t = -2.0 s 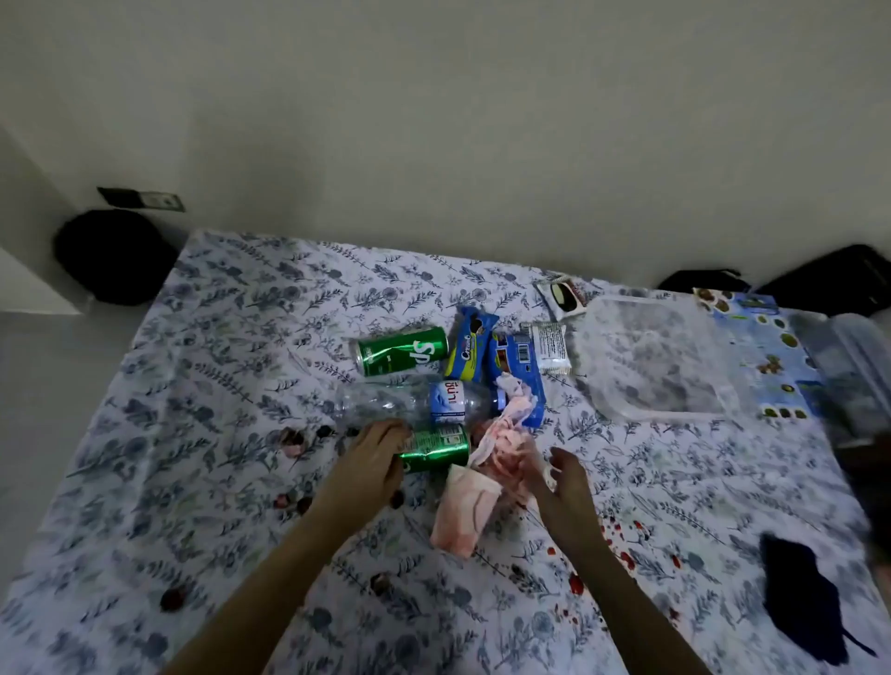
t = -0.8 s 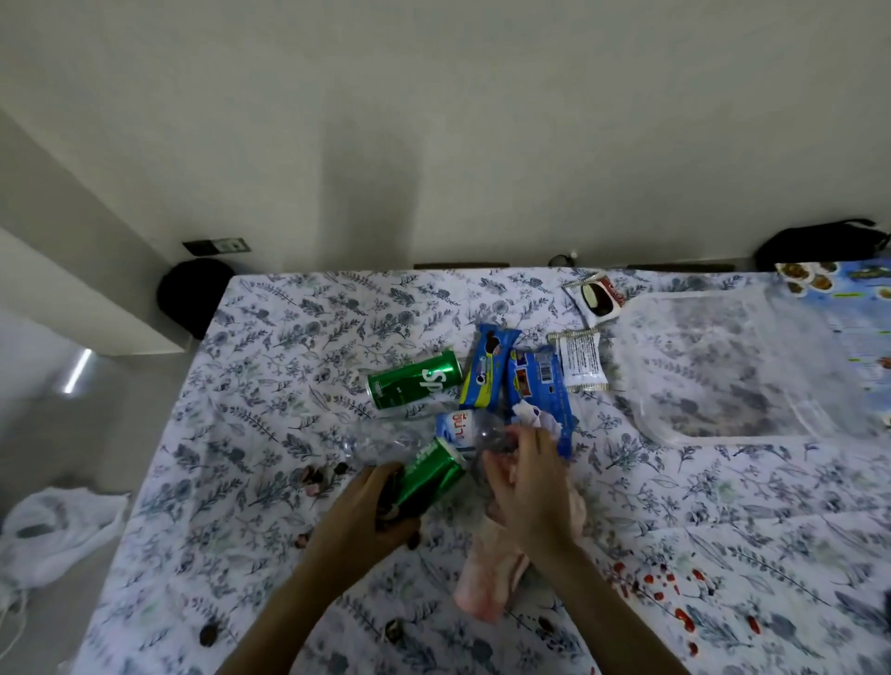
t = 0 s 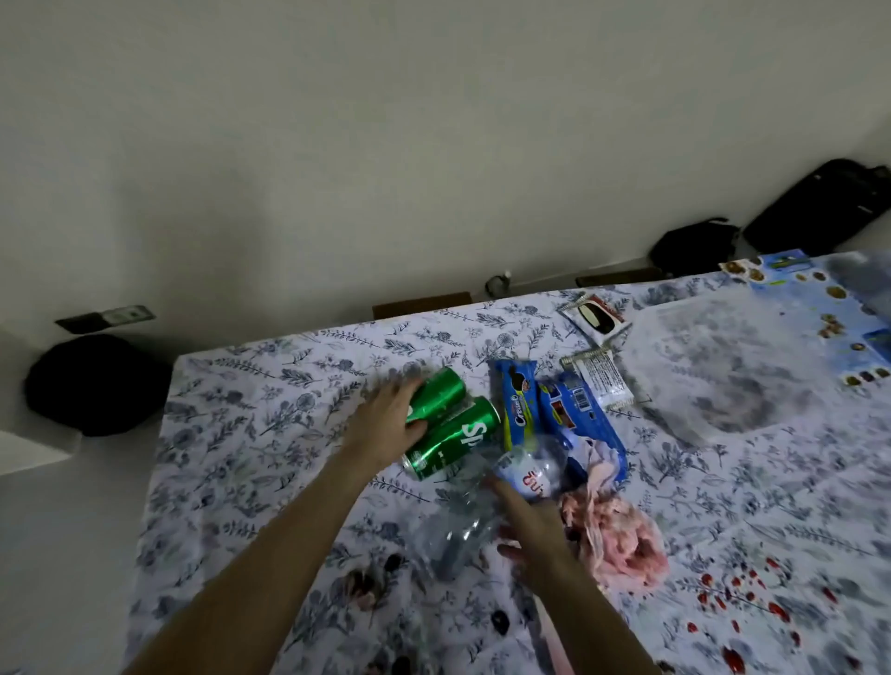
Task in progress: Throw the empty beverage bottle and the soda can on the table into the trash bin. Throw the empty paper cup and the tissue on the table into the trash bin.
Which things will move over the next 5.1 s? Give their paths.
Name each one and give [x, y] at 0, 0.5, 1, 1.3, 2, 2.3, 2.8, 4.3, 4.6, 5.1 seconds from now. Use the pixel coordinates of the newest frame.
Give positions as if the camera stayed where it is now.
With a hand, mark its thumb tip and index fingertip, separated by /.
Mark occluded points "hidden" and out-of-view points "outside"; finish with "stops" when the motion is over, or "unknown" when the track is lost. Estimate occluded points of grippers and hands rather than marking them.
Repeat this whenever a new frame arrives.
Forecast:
green Sprite can: [427, 399] [464, 409] [434, 454] [412, 483] outside outside outside hidden hidden hidden
green Sprite can: [452, 438] [480, 452] [453, 521] [445, 546] outside outside outside hidden hidden hidden
clear plastic water bottle: [490, 507] [541, 513] [540, 522] [538, 540] outside outside outside hidden hidden hidden
left hand: [425, 422]/[417, 374] [484, 492]/[447, 398] [478, 525]/[415, 442] [468, 549]/[390, 477] outside outside outside outside outside outside
right hand: [480, 477]/[489, 499] [520, 476]/[542, 481] [534, 486]/[530, 481] [521, 504]/[521, 500] outside outside outside/[110, 667] outside outside outside

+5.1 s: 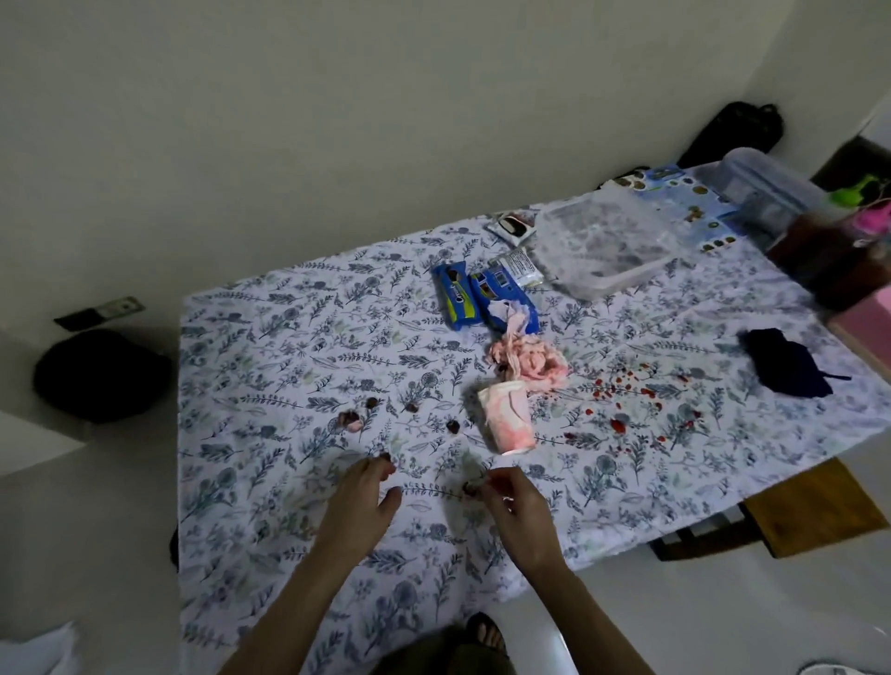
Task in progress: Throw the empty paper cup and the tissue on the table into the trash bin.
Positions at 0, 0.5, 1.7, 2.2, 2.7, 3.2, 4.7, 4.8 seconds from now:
pink-stained paper cup: [507, 418] [507, 418] [485, 397] [473, 402] [487, 392] [477, 406] [476, 412] [461, 415]
crumpled pink tissue: [528, 356] [528, 356] [528, 352] [526, 357] [519, 355] [514, 369] [489, 398] [486, 391]
left hand: [400, 480]/[397, 461] [467, 450]/[462, 434] [504, 416]/[461, 384] [483, 422]/[455, 382] [502, 412]/[463, 379] [489, 424]/[457, 386] [494, 423]/[448, 396] [478, 428]/[430, 402]
right hand: [486, 486]/[485, 478] [544, 492]/[546, 483] [539, 360]/[533, 337] [522, 364]/[525, 334] [512, 345]/[515, 340] [516, 375]/[515, 350] [493, 417]/[478, 395] [493, 405]/[481, 375]

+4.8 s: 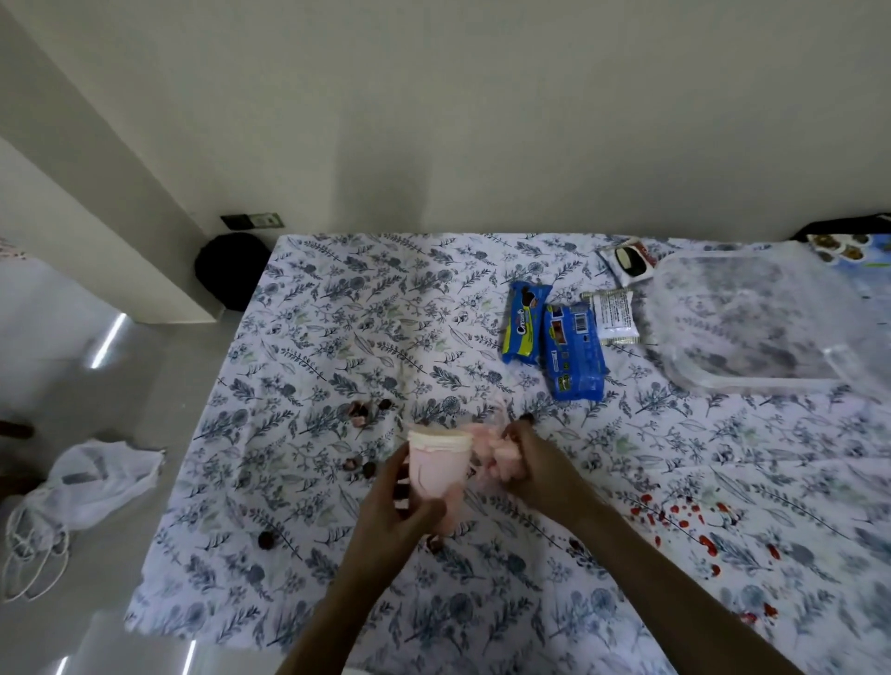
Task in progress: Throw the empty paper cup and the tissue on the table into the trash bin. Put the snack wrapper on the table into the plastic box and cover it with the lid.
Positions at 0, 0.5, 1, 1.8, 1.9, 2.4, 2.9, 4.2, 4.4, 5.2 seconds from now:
pink-stained paper cup: [437, 476] [261, 499] [59, 524] [94, 459] [105, 446] [207, 434] [198, 418] hidden hidden hidden
crumpled pink tissue: [494, 451] [363, 431] [126, 474] [127, 420] [129, 410] [233, 427] [210, 412] hidden hidden hidden
left hand: [441, 504]/[412, 445] [260, 519]/[237, 460] [48, 550]/[50, 491] [93, 461]/[92, 448] [107, 450]/[106, 438] [210, 435]/[216, 436] [188, 426]/[190, 423] [374, 564]/[391, 554] [434, 576]/[448, 563] [523, 369]/[516, 340]
right hand: [491, 473]/[496, 432] [352, 447]/[361, 432] [116, 488]/[126, 462] [112, 429]/[125, 416] [120, 419]/[132, 407] [225, 420]/[245, 418] [215, 406]/[227, 397] [433, 616]/[441, 599] [484, 648]/[492, 628] [601, 451]/[605, 437]

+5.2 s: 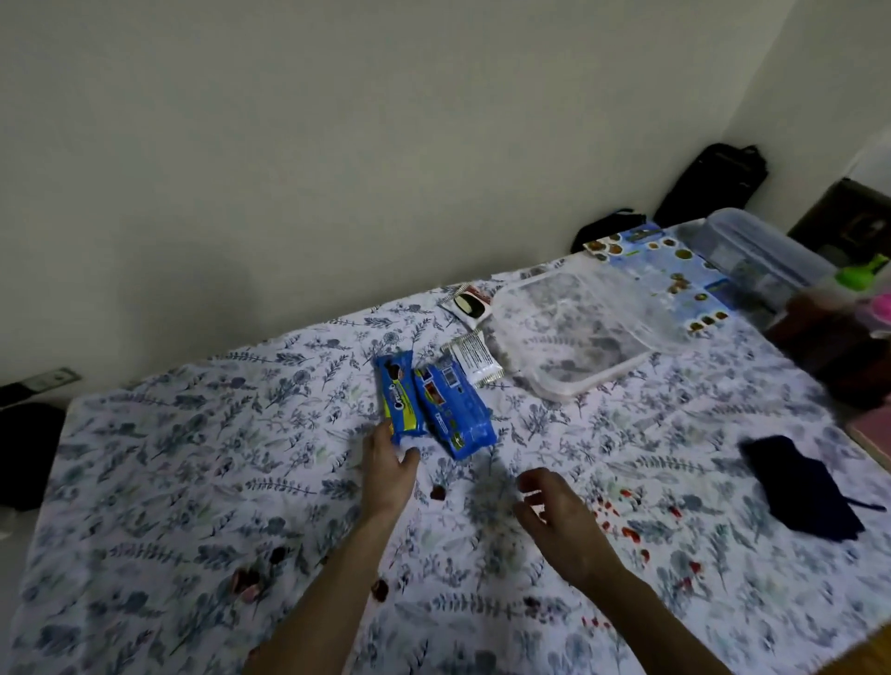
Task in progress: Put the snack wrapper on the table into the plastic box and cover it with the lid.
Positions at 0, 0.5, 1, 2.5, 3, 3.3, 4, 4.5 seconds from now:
blue and yellow cookie packet: [398, 395] [400, 389] [390, 415] [538, 329] stops
blue cookie packet: [454, 408] [452, 404] [441, 404] [578, 320] stops
white cake snack packet: [473, 359] [473, 359] [473, 359] [483, 347] [443, 375] [417, 393] [506, 327] [568, 344]
white and red cake snack packet: [469, 306] [469, 306] [469, 306] [469, 306] [463, 299] [444, 330] [559, 329] [584, 337]
left hand: [415, 446]/[398, 418] [415, 425]/[403, 391] [391, 442]/[386, 413] [486, 366]/[470, 331] [443, 391]/[434, 366] [423, 405]/[415, 380] [516, 330]/[507, 309] [578, 346]/[558, 323]
right hand: [514, 498]/[513, 481] [457, 447]/[465, 416] [454, 435]/[460, 391] [513, 325]/[503, 293] [466, 329]/[451, 296] [455, 350]/[442, 328] [581, 327]/[568, 310] [595, 351]/[584, 333]

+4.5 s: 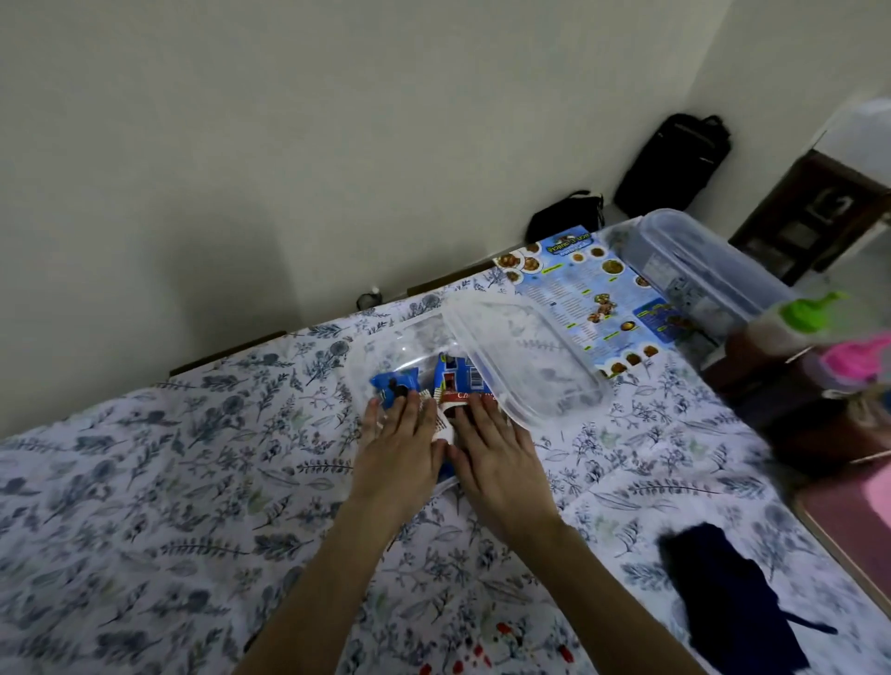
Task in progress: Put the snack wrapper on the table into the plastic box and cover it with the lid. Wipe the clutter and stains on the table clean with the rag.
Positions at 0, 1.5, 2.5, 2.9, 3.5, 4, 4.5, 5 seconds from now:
white and red cake snack packet: [457, 412] [473, 398] stops
clear plastic lid: [526, 359] [442, 387] [451, 394] [451, 396] [438, 388] [455, 370] [451, 347] [451, 347]
clear plastic box: [434, 383] [434, 383] [434, 383] [434, 383] [438, 396] [457, 380] [453, 363] [453, 363]
dark navy rag: [731, 603] [731, 603] [731, 603] [731, 603] [731, 603] [731, 603] [731, 603] [714, 586]
left hand: [442, 429]/[428, 390] [404, 380]/[357, 342] [400, 346]/[371, 314] [397, 346]/[370, 318] [410, 368]/[375, 335] [443, 401]/[410, 362] [525, 533]/[533, 521] [579, 563]/[586, 541]
right hand: [456, 444]/[456, 407] [482, 386]/[511, 337] [469, 356]/[496, 308] [462, 351]/[485, 305] [472, 370]/[493, 322] [500, 395]/[519, 348] [634, 547]/[645, 491] [699, 619]/[722, 566]

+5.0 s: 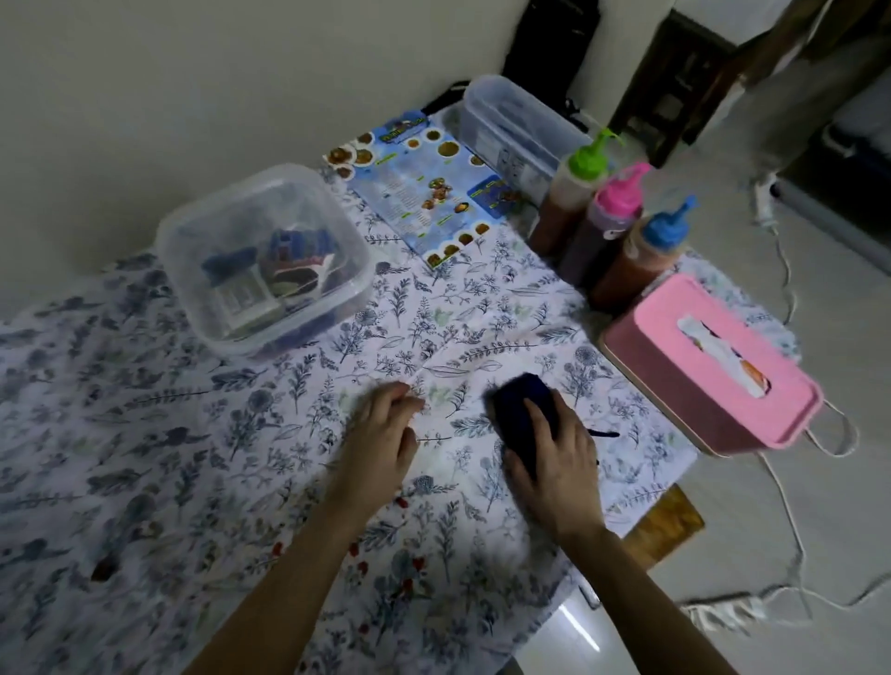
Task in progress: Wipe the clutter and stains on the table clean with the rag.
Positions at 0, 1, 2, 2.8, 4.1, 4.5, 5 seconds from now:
dark navy rag: [529, 420] [9, 604] outside outside outside outside outside
left hand: [409, 428]/[419, 409] outside outside outside outside outside outside
right hand: [509, 447]/[532, 403] [80, 577]/[78, 520] outside outside outside outside outside

